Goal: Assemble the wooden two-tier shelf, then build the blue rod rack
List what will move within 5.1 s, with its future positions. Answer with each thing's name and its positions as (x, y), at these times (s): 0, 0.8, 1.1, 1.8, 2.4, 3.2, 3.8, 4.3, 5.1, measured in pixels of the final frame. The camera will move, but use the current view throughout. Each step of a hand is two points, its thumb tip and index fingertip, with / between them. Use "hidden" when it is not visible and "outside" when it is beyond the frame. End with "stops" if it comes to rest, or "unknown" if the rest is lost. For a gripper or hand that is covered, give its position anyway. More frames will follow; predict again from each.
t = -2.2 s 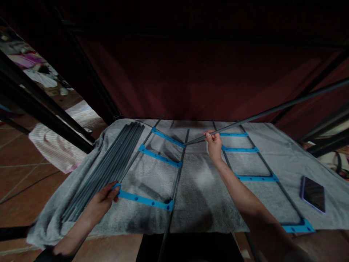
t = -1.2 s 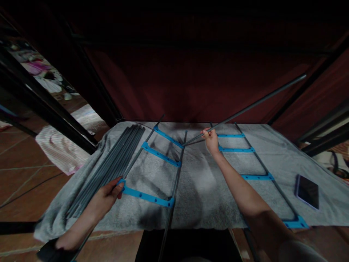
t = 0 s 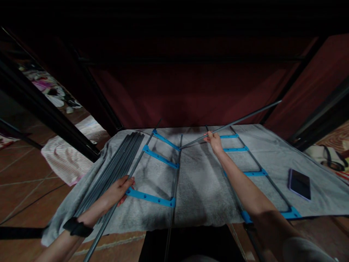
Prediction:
ladder-like rack side frame with blue brackets: (161, 158) (142, 148) (148, 150) (159, 163) stops
long gray metal rod: (224, 127) (199, 141) (211, 138) (213, 115) (192, 108) (189, 108) stops
left hand: (137, 178)/(133, 187) (117, 162)/(112, 167) (117, 164)/(112, 171) (131, 182)/(130, 191) stops
right hand: (207, 130)/(208, 134) (192, 139)/(194, 142) (203, 136)/(203, 139) (205, 114)/(204, 123) (183, 112)/(186, 121) (180, 112)/(185, 122) stops

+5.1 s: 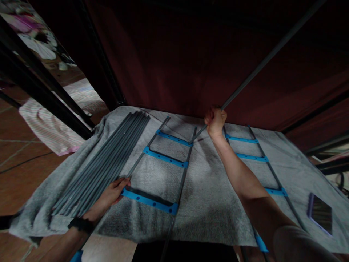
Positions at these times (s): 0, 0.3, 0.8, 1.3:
long gray metal rod: (231, 99) (231, 99) (220, 94) (212, 95)
right hand: (215, 100)/(215, 116) (215, 102)/(215, 117) (208, 94)/(210, 109) (201, 93)/(204, 107)

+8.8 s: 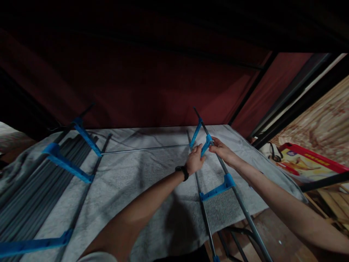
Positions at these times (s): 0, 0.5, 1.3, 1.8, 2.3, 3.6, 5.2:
ladder-like rack side frame with blue brackets: (71, 167) (71, 167) (71, 167) (71, 167) (71, 167) (71, 167) (50, 171)
ladder-like rack side frame with blue brackets: (206, 147) (202, 148) (198, 149) (199, 150) (202, 151) (200, 150) (198, 152)
right hand: (209, 149)/(206, 140) (182, 137)/(180, 137) (206, 149)/(206, 148) (195, 144)/(196, 143) (188, 143)/(190, 144) (185, 142)/(187, 143) (184, 145)/(186, 146)

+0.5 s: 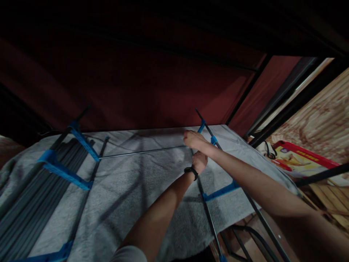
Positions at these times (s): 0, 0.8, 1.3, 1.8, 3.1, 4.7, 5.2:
ladder-like rack side frame with blue brackets: (68, 175) (68, 175) (68, 175) (68, 175) (68, 175) (45, 180) (43, 187)
right hand: (185, 138)/(182, 139) (207, 150)/(207, 149) (196, 145)/(196, 144) (188, 144)/(190, 145) (186, 143)/(188, 145) (184, 146)/(186, 147) (185, 146)/(186, 147)

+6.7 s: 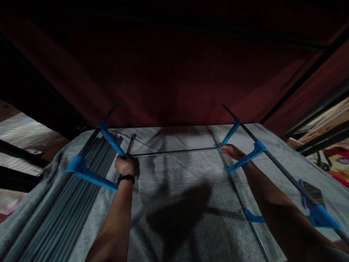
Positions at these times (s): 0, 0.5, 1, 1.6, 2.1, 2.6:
ladder-like rack side frame with blue brackets: (96, 178) (98, 177) (101, 175) (101, 178) (100, 175) (101, 185)
right hand: (221, 147)/(220, 148) (227, 151)/(227, 152) (237, 167)/(238, 165) (223, 213)/(219, 199) (231, 202)/(235, 190) (236, 196)/(235, 187)

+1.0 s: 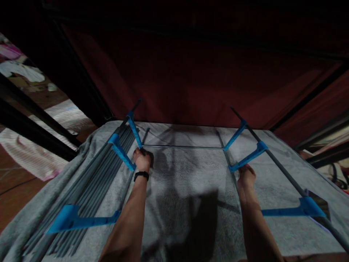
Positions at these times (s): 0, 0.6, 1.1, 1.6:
left hand: (146, 153)/(139, 148) (143, 189)/(133, 181) (138, 187)/(129, 183) (134, 196)/(131, 189)
right hand: (240, 166)/(241, 165) (222, 203)/(220, 191) (231, 195)/(236, 186) (236, 192)/(236, 184)

